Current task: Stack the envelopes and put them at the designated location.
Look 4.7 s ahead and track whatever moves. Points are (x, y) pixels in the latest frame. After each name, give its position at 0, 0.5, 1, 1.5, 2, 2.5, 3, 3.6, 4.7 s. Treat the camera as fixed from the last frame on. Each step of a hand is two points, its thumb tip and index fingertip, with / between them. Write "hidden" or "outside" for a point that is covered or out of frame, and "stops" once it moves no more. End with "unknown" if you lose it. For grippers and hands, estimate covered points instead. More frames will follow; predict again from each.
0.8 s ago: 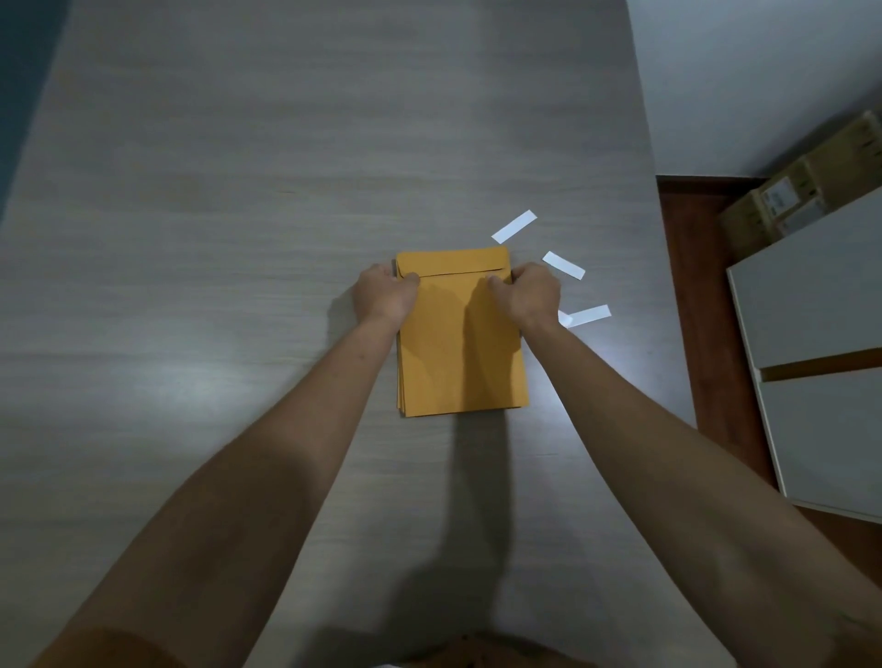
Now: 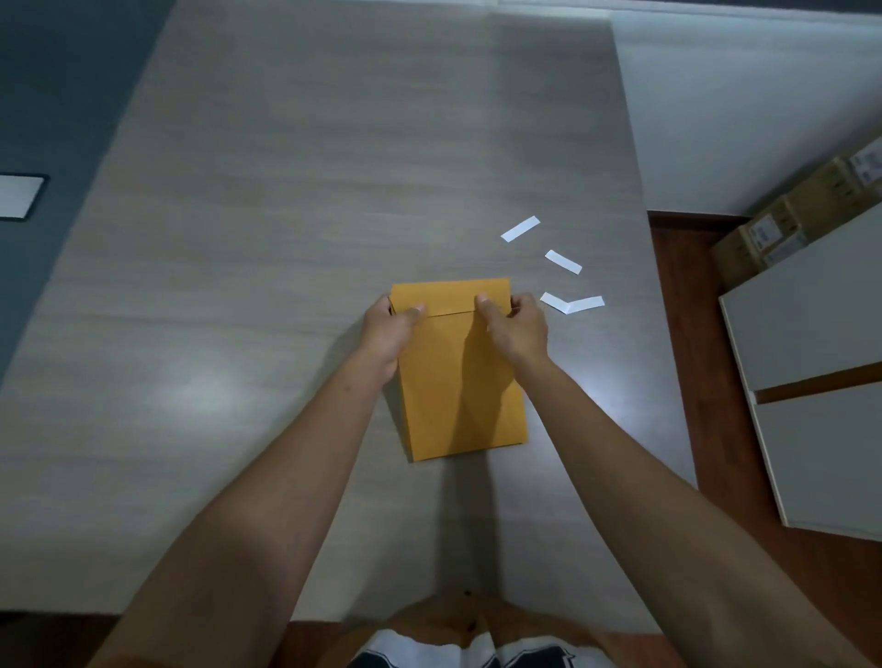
stack of yellow envelopes: (459, 366) (421, 365) (413, 390) (405, 396) (391, 403) (409, 421) (484, 415) (759, 514) outside
left hand: (423, 303)/(416, 300) (379, 305)/(372, 292) (387, 360)/(376, 335) (380, 357)/(371, 345) (356, 349)/(352, 340) (380, 376)/(367, 353) (467, 411)/(447, 371) (745, 509)/(720, 461) outside
right hand: (482, 293)/(499, 308) (461, 306)/(479, 312) (458, 357)/(473, 348) (449, 359)/(464, 352) (428, 362)/(451, 346) (449, 383)/(457, 372) (537, 394)/(544, 372) (827, 530)/(829, 494) outside

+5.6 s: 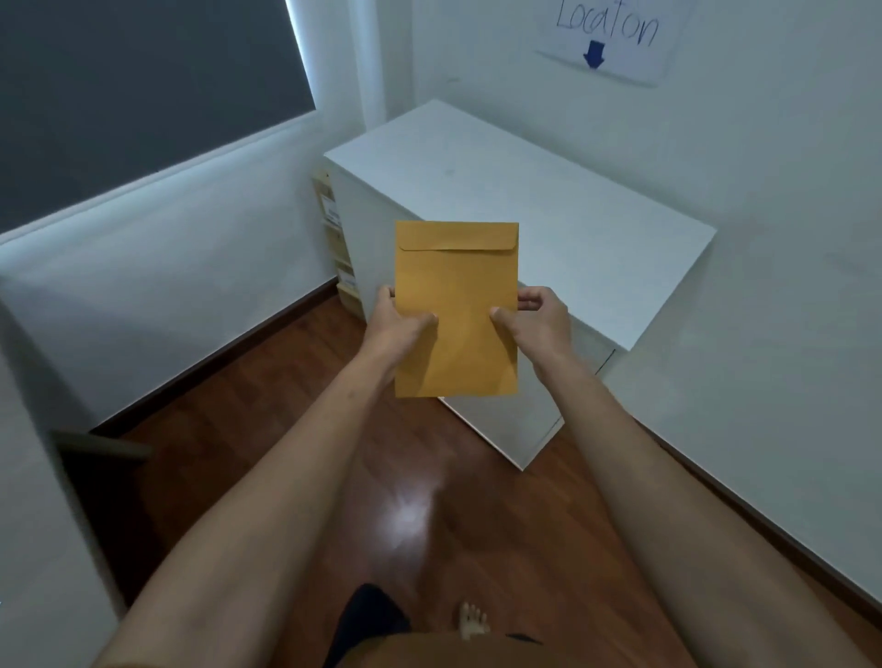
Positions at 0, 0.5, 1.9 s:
stack of yellow envelopes: (456, 310) (465, 204) (510, 188)
left hand: (436, 309)/(411, 295) (444, 195)/(435, 175) (492, 175)/(499, 161)
right hand: (490, 307)/(513, 296) (492, 210)/(514, 208) (534, 194)/(540, 192)

